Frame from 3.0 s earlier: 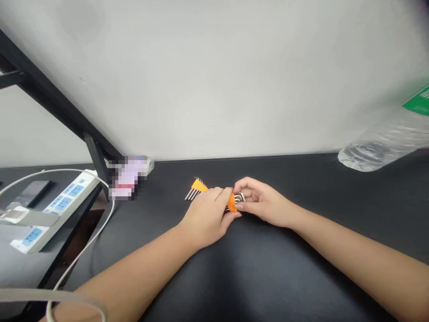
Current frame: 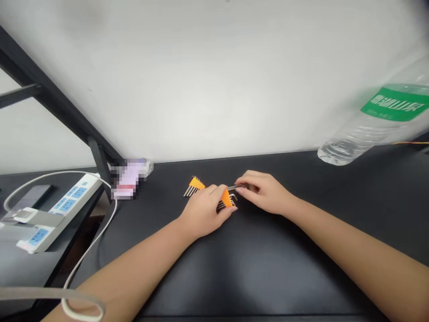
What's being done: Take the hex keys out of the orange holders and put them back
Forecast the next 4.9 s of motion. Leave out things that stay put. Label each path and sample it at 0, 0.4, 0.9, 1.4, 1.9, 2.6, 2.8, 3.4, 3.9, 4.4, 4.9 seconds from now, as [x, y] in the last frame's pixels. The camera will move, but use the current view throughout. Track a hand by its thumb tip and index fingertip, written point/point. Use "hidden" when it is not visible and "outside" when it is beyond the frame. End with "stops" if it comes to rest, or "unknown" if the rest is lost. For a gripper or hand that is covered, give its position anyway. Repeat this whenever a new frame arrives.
large silver hex key: [232, 187] [232, 187] [232, 187] [232, 187] [232, 187] [232, 187] [232, 187] [234, 190] [236, 188] [243, 184] [238, 177]
bunch of small silver hex keys: hidden [235, 204] [236, 196] [235, 196] [240, 189] [238, 196] stops
left hand: [234, 208]/[228, 195] [238, 212]/[236, 197] [230, 208]/[226, 197] [228, 206]/[223, 195] [229, 208]/[222, 196] [231, 207]/[223, 197] [231, 207]/[223, 197] [232, 206]/[223, 196] [229, 204]/[223, 192] [229, 205]/[223, 192] [228, 201]/[222, 186]
right hand: [239, 191]/[234, 189] [235, 208]/[239, 217] [237, 198]/[249, 207] [239, 195]/[245, 203] [245, 191]/[249, 196] [243, 187]/[255, 201] [243, 188]/[257, 200] [245, 198]/[237, 191] [250, 189]/[242, 184] [256, 183]/[252, 182] [250, 178]/[245, 177]

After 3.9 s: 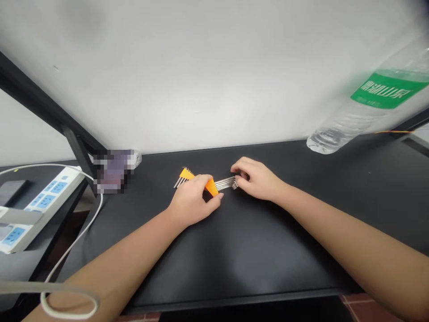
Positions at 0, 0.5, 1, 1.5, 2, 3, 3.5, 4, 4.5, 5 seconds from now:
large silver hex key: [226, 179] [233, 175] [228, 167] [225, 172] [223, 180] hidden hidden hidden hidden hidden
left hand: [219, 196]/[214, 184] [219, 196]/[214, 184] [218, 192]/[213, 177] [218, 192]/[214, 176] [225, 202]/[223, 184] [220, 197]/[221, 180] [218, 198]/[222, 180] unknown
right hand: [240, 180]/[233, 175] [246, 174]/[243, 173] [240, 169]/[235, 168] [242, 173]/[231, 173] [241, 180]/[226, 180] [234, 176]/[223, 175] [153, 181]/[140, 176] [154, 157]/[140, 152] [242, 181]/[236, 179] [241, 184]/[241, 183]

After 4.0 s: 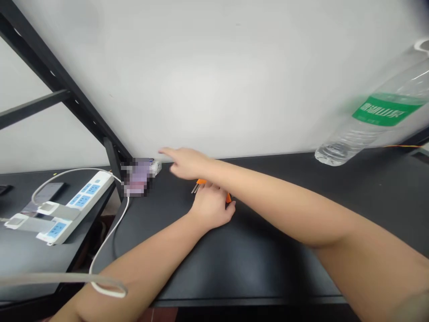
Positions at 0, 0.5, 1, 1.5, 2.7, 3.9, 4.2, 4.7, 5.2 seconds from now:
orange hex key holder: [229, 192] [228, 191] [229, 191] [228, 188] [239, 195] [233, 192] stops
right hand: [179, 164]/[168, 159] [256, 187]/[250, 186] [255, 191]/[255, 190] [255, 183]/[250, 184] [255, 189]/[251, 190] [256, 187]/[252, 190] [256, 189]/[250, 192] [255, 189]/[253, 191] [265, 193]/[265, 193]

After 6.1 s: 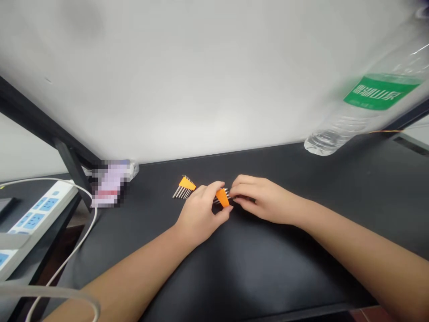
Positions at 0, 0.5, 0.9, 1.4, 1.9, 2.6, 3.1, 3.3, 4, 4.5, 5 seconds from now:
small silver hex key: hidden hidden [243, 192] [234, 197] [232, 198] hidden hidden hidden hidden hidden hidden
right hand: [240, 200]/[233, 202] [244, 196]/[244, 198] [256, 196]/[257, 198] [248, 200]/[245, 204] [248, 200]/[242, 204] [237, 203]/[230, 206] [240, 201]/[239, 205] [242, 198]/[239, 199] [250, 203]/[249, 205] [249, 202]/[247, 205] [247, 205]/[239, 208]

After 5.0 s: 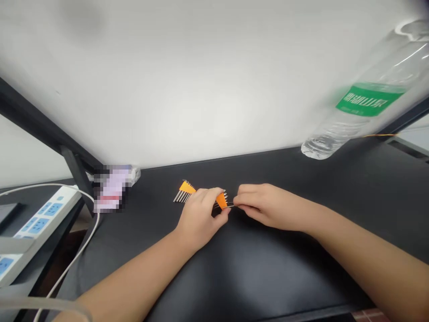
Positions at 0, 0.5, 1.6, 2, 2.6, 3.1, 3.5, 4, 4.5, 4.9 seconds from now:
tiny silver hex key: hidden hidden hidden hidden [231, 210] [238, 206] [235, 199] [234, 198] [229, 205] hidden
left hand: [225, 208]/[224, 193] [224, 207]/[223, 192] [224, 206]/[217, 188] [224, 205]/[216, 188] [225, 205]/[217, 187] [224, 204]/[218, 187] [225, 205]/[219, 188] [226, 207]/[221, 191] [227, 207]/[221, 190] [228, 208]/[224, 192]
right hand: [246, 208]/[238, 212] [247, 205]/[243, 210] [233, 205]/[227, 206] [235, 205]/[226, 204] [243, 208]/[241, 208] [251, 204]/[251, 205] [249, 198]/[252, 201] [248, 196]/[251, 202] [239, 205]/[231, 211] [236, 206]/[227, 202]

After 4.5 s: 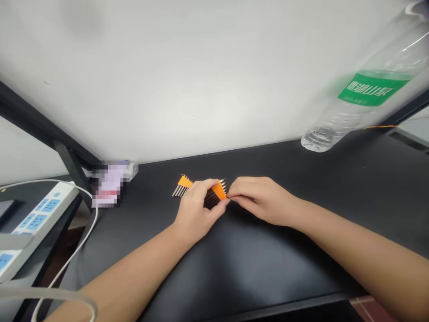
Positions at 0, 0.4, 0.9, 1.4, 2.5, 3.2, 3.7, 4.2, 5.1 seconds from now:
orange hex key holder: [219, 191] [223, 192] [234, 177] [241, 170] stops
orange hex key holder: [184, 182] [184, 182] [188, 182] [192, 183] [215, 199] [215, 200] [213, 201] stops
left hand: [225, 200]/[219, 184] [226, 201]/[223, 185] [212, 193]/[214, 176] [195, 189]/[193, 176] [219, 211]/[222, 194] [223, 211]/[219, 196] [220, 211]/[213, 202] stops
right hand: [238, 198]/[230, 204] [235, 199]/[225, 195] [236, 182]/[236, 184] [245, 170]/[243, 171] [222, 198]/[221, 192] [221, 199]/[220, 191] [221, 198]/[220, 193] [222, 194]/[223, 193] [223, 190]/[226, 191]

